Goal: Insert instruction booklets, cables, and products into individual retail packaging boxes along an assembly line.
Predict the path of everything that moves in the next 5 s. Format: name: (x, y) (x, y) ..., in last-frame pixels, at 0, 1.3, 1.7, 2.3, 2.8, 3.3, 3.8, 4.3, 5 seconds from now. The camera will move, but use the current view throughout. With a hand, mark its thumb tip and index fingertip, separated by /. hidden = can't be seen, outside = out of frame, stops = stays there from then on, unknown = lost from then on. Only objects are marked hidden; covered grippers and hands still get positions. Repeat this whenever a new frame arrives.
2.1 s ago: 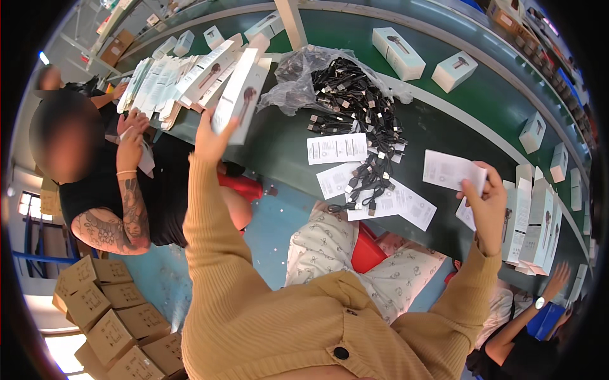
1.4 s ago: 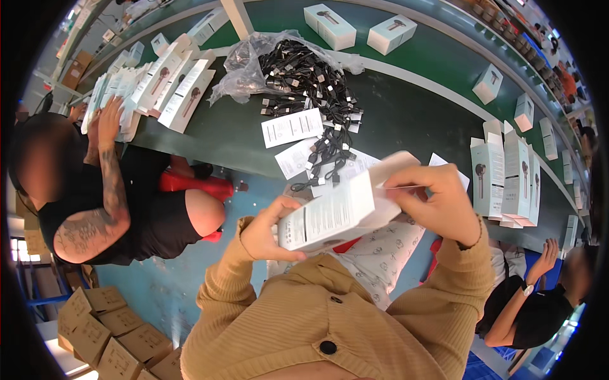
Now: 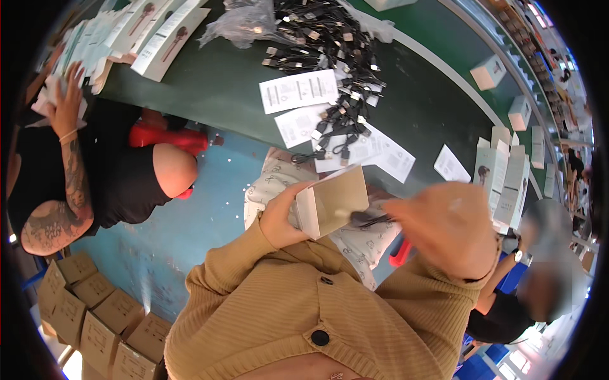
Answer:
white retail box: (331, 201) (510, 184) stops
white retail box: (156, 30) (156, 30) (187, 16) (242, 105) (385, 203) (368, 202) (349, 195) (313, 181) (355, 192)
white instruction leaflet: hidden hidden (454, 177) (457, 162) (469, 183) (421, 162) (384, 167) hidden hidden
left hand: (322, 231)/(313, 182) (182, 80)/(153, 49) (185, 39)/(166, 19) (242, 165)/(218, 105) (353, 246)/(357, 180) (346, 247)/(351, 185) (334, 241)/(333, 181) (311, 228)/(294, 171) (339, 239)/(334, 180)
right hand: (406, 220)/(399, 203) (443, 164)/(459, 150) (441, 181)/(443, 179) (464, 182)/(464, 179) (496, 201)/(501, 189) (443, 173)/(441, 159) (401, 177)/(394, 157) (367, 127)/(372, 122) (391, 235)/(391, 214)

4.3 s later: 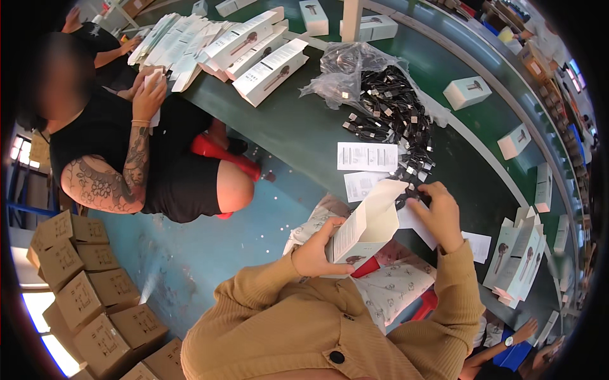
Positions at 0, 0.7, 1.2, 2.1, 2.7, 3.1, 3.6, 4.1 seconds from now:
white retail box: (364, 233) (395, 249) (451, 256) (538, 286) hidden hidden hidden hidden
white retail box: hidden (291, 67) (291, 67) (274, 70) (260, 71) (344, 175) (403, 226) (367, 234)
white instruction leaflet: (424, 231) (424, 231) (424, 231) (424, 231) (426, 224) (444, 236) (495, 246) (380, 220)
left hand: (351, 272)/(348, 221) (371, 286)/(380, 236) (424, 300)/(431, 242) (263, 90)/(241, 67) (247, 104)/(234, 90) (326, 227)/(332, 186) (363, 265)/(367, 218) (336, 276)/(345, 235)
right hand: (415, 198)/(420, 194) (419, 286)/(424, 267) (431, 301)/(467, 280) (526, 297)/(538, 300) (413, 256)/(433, 235) (437, 265)/(442, 257) (517, 264)/(521, 254) (442, 225)/(449, 206)

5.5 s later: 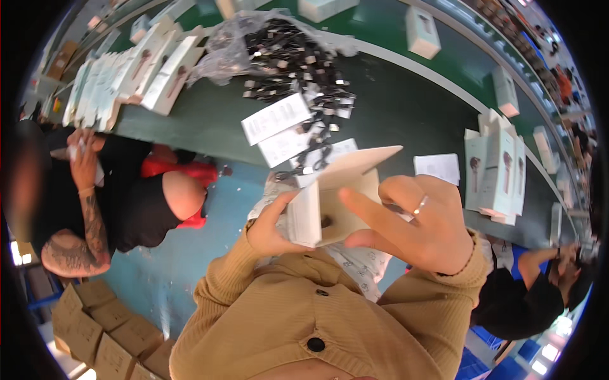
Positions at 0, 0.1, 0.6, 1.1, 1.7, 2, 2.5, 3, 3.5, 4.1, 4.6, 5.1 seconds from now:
white retail box: (333, 199) (335, 183) (537, 228) (526, 180) stops
white retail box: hidden hidden hidden (188, 65) (178, 72) (182, 77) (167, 123) (332, 180) (326, 207) (264, 219) (319, 238) (428, 179)
white instruction leaflet: (328, 160) (328, 160) (328, 160) (328, 160) (328, 165) (341, 173) (368, 135) (473, 135) (393, 183) hidden hidden hidden
black USB cable: hidden hidden (298, 175) (298, 175) (298, 175) (298, 175) (298, 175) (298, 175) (298, 175) (303, 171) (301, 245) hidden
black USB cable: hidden hidden (325, 162) (325, 162) (325, 162) (345, 172) (348, 158) (351, 144) (353, 132) stops
left hand: (310, 250)/(303, 195) (320, 254)/(315, 196) (374, 266)/(377, 177) (195, 126)/(163, 98) (176, 100)/(158, 83) (185, 103)/(166, 86) (183, 154)/(181, 130) (310, 244)/(300, 186) (313, 252)/(303, 199) (277, 252)/(263, 211) (302, 254)/(300, 209) (398, 260)/(395, 185)
right hand: (361, 237)/(362, 205) (371, 249)/(388, 204) (513, 258)/(536, 244) (538, 198)/(545, 194) (346, 193)/(345, 167) (359, 198)/(360, 183) (392, 136)/(394, 136) (428, 168)/(433, 138) (367, 193)/(370, 168) (310, 199)/(310, 176) (342, 266)/(326, 245) (411, 228)/(445, 201)

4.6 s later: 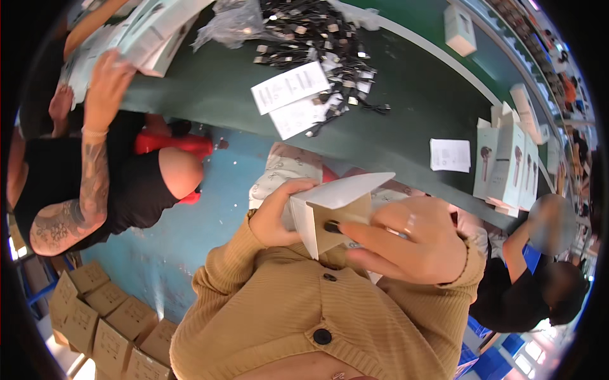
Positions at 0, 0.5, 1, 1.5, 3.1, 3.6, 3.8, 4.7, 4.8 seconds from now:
white retail box: (331, 217) (456, 164) (489, 147) (488, 152) stops
white retail box: hidden hidden hidden (165, 19) (315, 182) (315, 178) stops
white instruction leaflet: (290, 87) (290, 87) (290, 87) (290, 87) (430, 115) (367, 184) (354, 160) hidden hidden
small stack of leaflets: (450, 155) (450, 155) (442, 146) (430, 147) stops
black USB cable: (377, 107) (377, 107) (377, 107) (377, 107) (377, 107) (377, 107) (377, 107) (382, 105) (383, 121)
left hand: (311, 234)/(310, 186) (413, 243)/(413, 166) (422, 200)/(438, 163) (280, 115)/(273, 67) (281, 207)/(277, 160) (310, 220)/(296, 173) stops
right hand: (368, 249)/(358, 227) (429, 211)/(464, 187) (474, 171)/(489, 162) (459, 160)/(469, 149) (457, 136)/(453, 124) (399, 171)/(392, 155) (394, 157)/(385, 139) (388, 119)/(387, 106) (398, 138)/(396, 123)

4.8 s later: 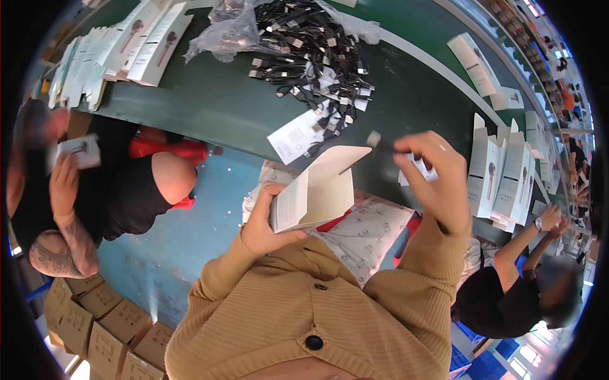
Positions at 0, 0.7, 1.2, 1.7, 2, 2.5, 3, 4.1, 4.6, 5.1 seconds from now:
white retail box: (314, 195) (368, 199) (509, 174) (504, 179) stops
white retail box: hidden (166, 52) (166, 52) (166, 52) (159, 53) (155, 75) (178, 171) (325, 207) (290, 197) (344, 233)
white retail box: hidden outside outside outside outside (190, 16) (186, 25) stops
white instruction leaflet: hidden hidden hidden (426, 169) (416, 167) (415, 171) (435, 156) hidden hidden hidden
black USB cable: (385, 144) (348, 219) hidden hidden hidden hidden hidden hidden hidden hidden
left hand: (305, 235)/(289, 189) (353, 255)/(346, 192) (395, 234)/(392, 173) (169, 64)/(136, 41) (166, 54)/(139, 38) (154, 90)/(131, 76) (157, 190)/(185, 157) (290, 260)/(303, 205) (281, 246)/(281, 196) (316, 255)/(335, 206)
right hand: (400, 163)/(399, 147) (387, 271)/(418, 238) (493, 206)/(518, 190) (396, 192)/(415, 171) (401, 194)/(407, 183) (414, 188)/(416, 181) (458, 177)/(460, 168) (387, 166)/(386, 142) (374, 160)/(372, 147) (388, 259)/(377, 248)

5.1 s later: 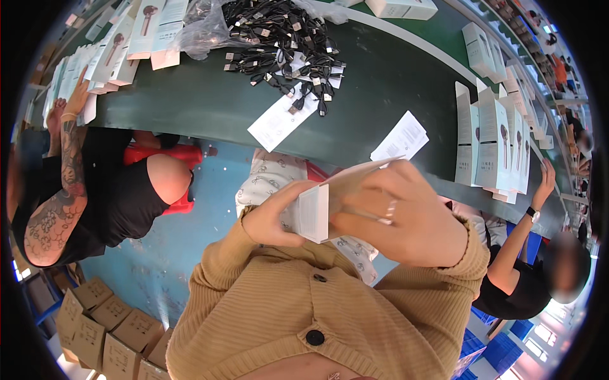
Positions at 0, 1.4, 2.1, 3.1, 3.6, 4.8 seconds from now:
white retail box: (319, 207) (459, 131) stops
white retail box: (145, 26) (145, 26) (146, 25) (302, 157) (307, 167) (288, 180)
white instruction leaflet: (282, 119) (282, 119) (321, 142) (393, 132) (366, 130) hidden
left hand: (304, 239)/(318, 187) (143, 63)/(109, 54) (157, 42)/(131, 39) (285, 216)/(270, 160) (290, 222)/(280, 167) (287, 220)/(261, 172)
right hand: (369, 231)/(353, 218) (348, 174)/(360, 146) (346, 147)/(336, 132) (429, 142)/(430, 129) (407, 127)/(406, 119) (357, 125)/(359, 116)

